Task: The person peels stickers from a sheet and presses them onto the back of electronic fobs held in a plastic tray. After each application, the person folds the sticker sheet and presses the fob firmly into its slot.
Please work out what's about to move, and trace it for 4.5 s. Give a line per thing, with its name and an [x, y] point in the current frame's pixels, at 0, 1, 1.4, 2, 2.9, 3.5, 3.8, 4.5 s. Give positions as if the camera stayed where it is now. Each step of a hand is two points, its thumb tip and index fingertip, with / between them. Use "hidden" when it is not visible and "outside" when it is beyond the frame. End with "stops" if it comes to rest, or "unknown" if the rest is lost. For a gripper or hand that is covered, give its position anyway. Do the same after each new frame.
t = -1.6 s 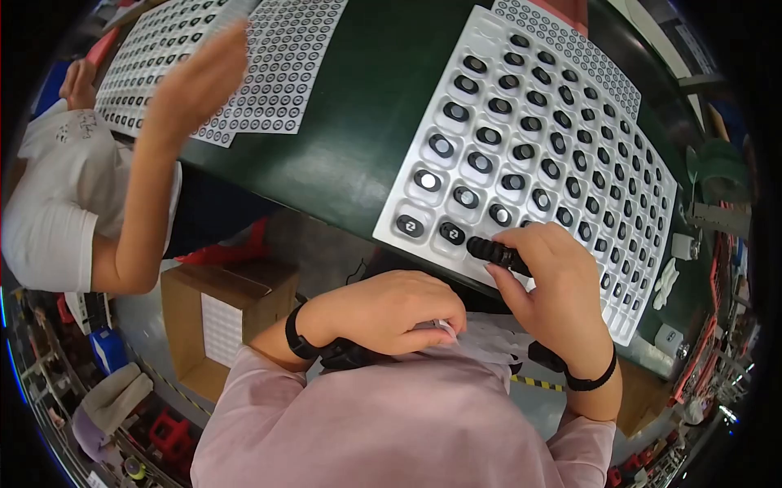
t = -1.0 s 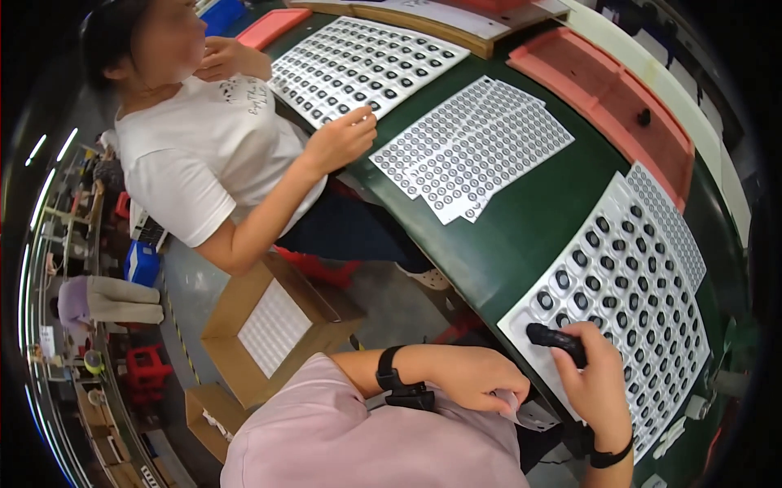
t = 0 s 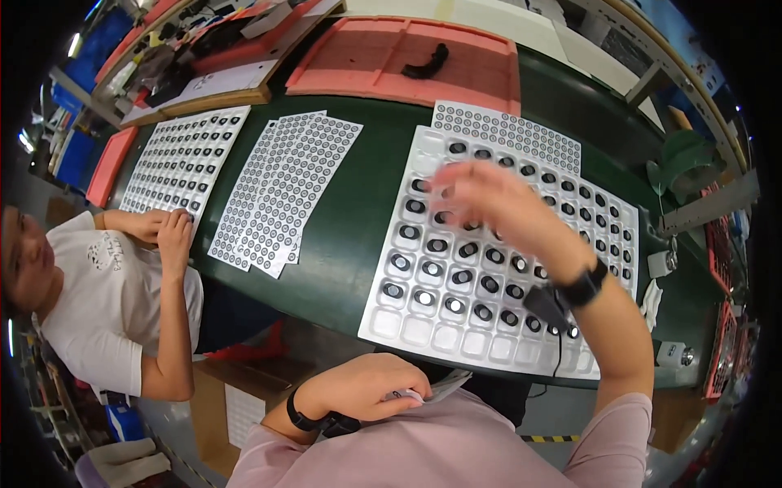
mostly used white sticker sheet: [437, 389] [472, 404] [476, 413] [489, 367] [523, 383] [523, 385] [512, 395] [502, 383]
left hand: [415, 404]/[417, 397] [433, 367]/[427, 359] [420, 397]/[422, 393] [449, 353]/[456, 325] [452, 387]/[462, 380] [452, 391]/[458, 365] [474, 394]/[494, 365] [482, 388]/[494, 381]
right hand: [455, 187]/[434, 179] [524, 422]/[526, 409] [545, 435]/[555, 419] [510, 381]/[519, 365] [481, 396]/[489, 387] [484, 397]/[492, 384] [503, 403]/[512, 388] [504, 399]/[512, 389]

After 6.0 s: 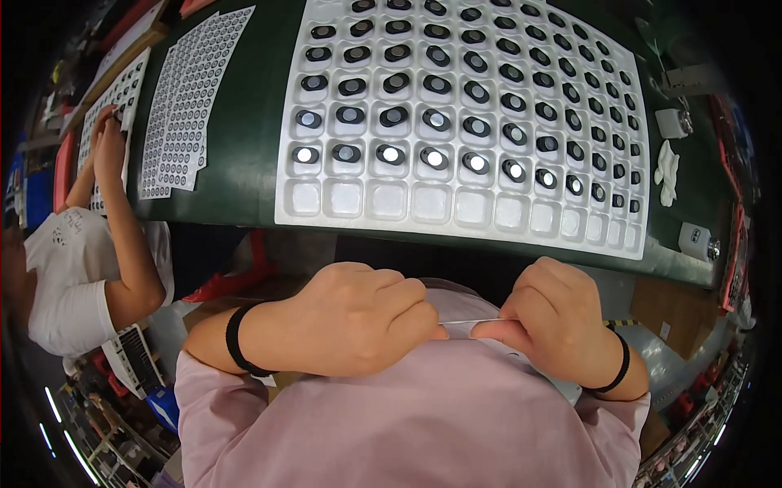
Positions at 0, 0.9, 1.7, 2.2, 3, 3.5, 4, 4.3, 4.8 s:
mostly used white sticker sheet: [462, 322] [379, 289] [360, 297] [365, 293] [363, 250] [360, 250] [361, 252] [358, 253] [354, 253]
round black logo sticker: hidden hidden [365, 273] [362, 277] [312, 157] stops
left hand: [431, 335]/[410, 320] [360, 265]/[358, 260] [364, 281]/[363, 280] [348, 279]/[348, 276] [318, 233]/[312, 226] [313, 227]/[301, 231] [310, 220]/[301, 230] [304, 222]/[298, 229] unknown
right hand: [479, 338]/[513, 318] [397, 268]/[390, 242] [402, 269]/[385, 271] [394, 274]/[382, 268] [340, 168]/[336, 153] [335, 152]/[342, 147] stops

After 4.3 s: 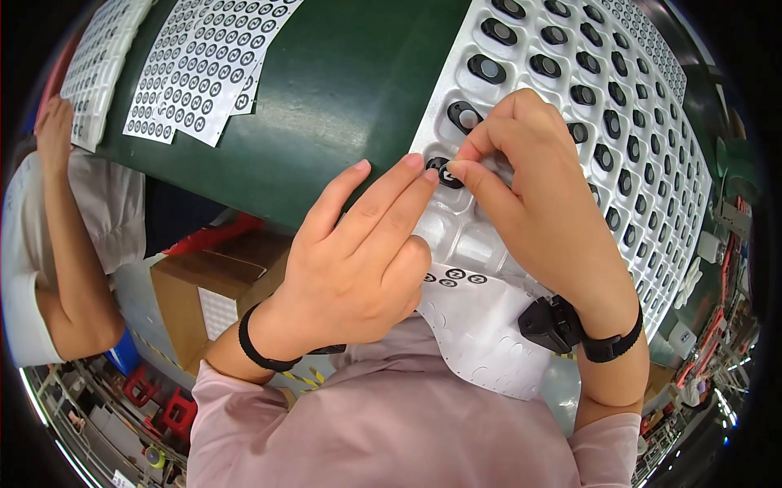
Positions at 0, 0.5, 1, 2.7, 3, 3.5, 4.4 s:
mostly used white sticker sheet: [474, 323] [473, 325] [472, 326] [476, 353] [497, 342] [492, 331] [488, 326]
round black logo sticker: hidden hidden hidden [485, 343] [495, 279] [502, 197] [498, 193]
right hand: [468, 166]/[479, 160] [468, 164]/[480, 161] [495, 209]/[504, 193] [488, 333]/[498, 339] [529, 264]/[545, 250] [519, 195]/[527, 193] [512, 189]/[523, 187]

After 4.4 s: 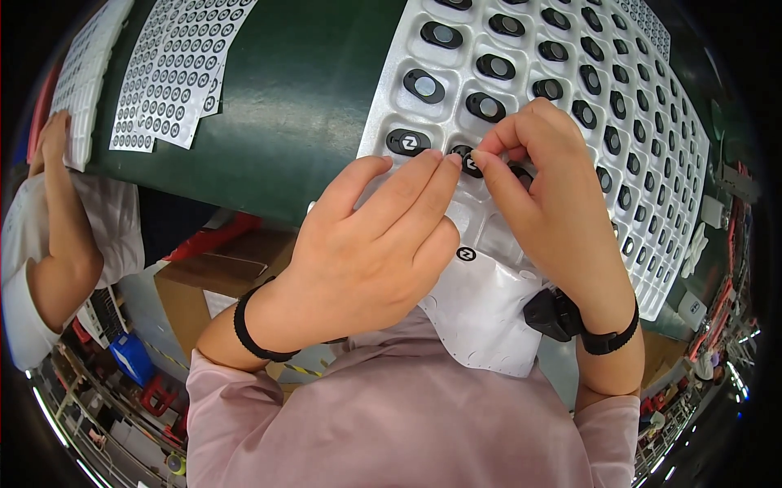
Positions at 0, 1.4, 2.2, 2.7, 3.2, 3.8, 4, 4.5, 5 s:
mostly used white sticker sheet: [474, 303] [488, 322] [498, 330] [501, 331] [489, 334] [507, 311] stops
round black logo sticker: hidden hidden [519, 320] [517, 322] hidden hidden hidden [519, 190] [515, 188]
left hand: [412, 232]/[407, 238] [426, 258]/[428, 253] [471, 311]/[484, 307] [480, 318]/[476, 313] [450, 303]/[447, 300] [444, 274]/[450, 260] [450, 269]/[454, 255] [454, 266]/[455, 255] [451, 259]/[452, 250]
right hand: [489, 157]/[500, 154] [487, 276]/[491, 238] [515, 302]/[537, 307] [510, 310]/[522, 321] [513, 293]/[529, 288] [518, 204]/[529, 180] [532, 204]/[545, 183] [528, 188]/[533, 185] [520, 183]/[526, 181]

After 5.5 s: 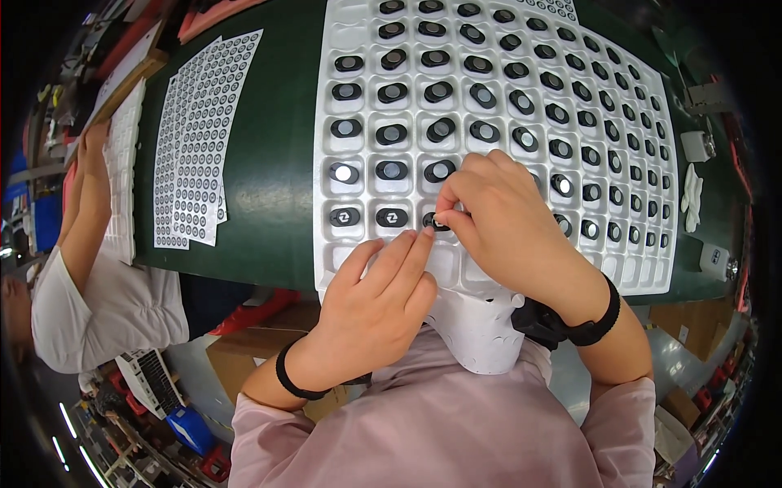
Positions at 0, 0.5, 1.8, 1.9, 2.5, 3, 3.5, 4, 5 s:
mostly used white sticker sheet: [469, 327] [468, 325] [475, 328] [482, 340] [493, 350] [494, 356] [495, 370] [496, 398] [491, 346]
left hand: [410, 292]/[408, 285] [410, 291]/[408, 284] [417, 327]/[431, 294] [437, 347]/[456, 299] [468, 360]/[481, 329] [480, 367]/[490, 340] [474, 378]/[488, 360] [448, 411]/[470, 393] [442, 347]/[449, 335]
right hand: [454, 212]/[455, 210] [454, 212]/[455, 207] [503, 332]/[514, 300] [522, 335]/[535, 305] [507, 362]/[524, 327] [505, 368]/[516, 341] [508, 375]/[514, 358] [532, 405]/[540, 390] [493, 228]/[497, 202]

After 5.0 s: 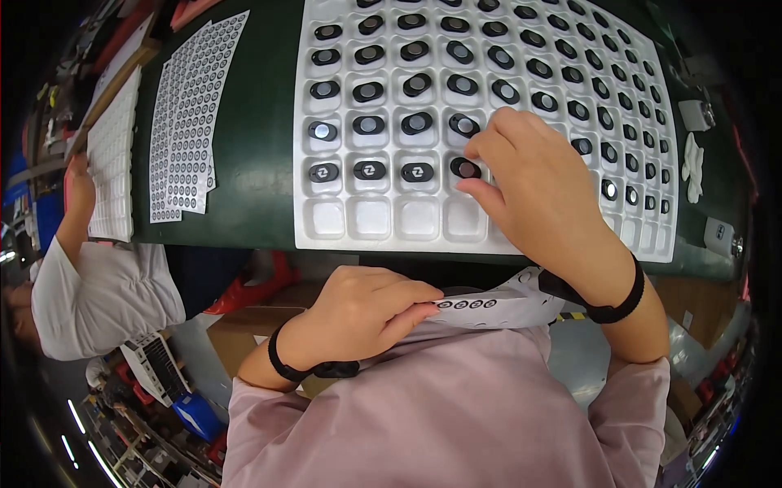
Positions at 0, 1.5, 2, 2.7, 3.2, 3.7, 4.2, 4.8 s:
mostly used white sticker sheet: [479, 309] [504, 301] [498, 296] [488, 279] stops
round black logo sticker: hidden [480, 298] [475, 297] [475, 185] [462, 181] stops
left hand: [428, 310]/[434, 297] [458, 294]/[461, 294] [455, 294]/[453, 296] [433, 250]/[441, 239] [435, 243]/[428, 241] [436, 244]/[428, 239] [437, 243]/[429, 238] [425, 243]/[427, 241]
right hand: [475, 183]/[477, 154] [485, 298]/[498, 294] [482, 303]/[494, 298] [491, 189]/[495, 177] [476, 170]/[483, 162] stops

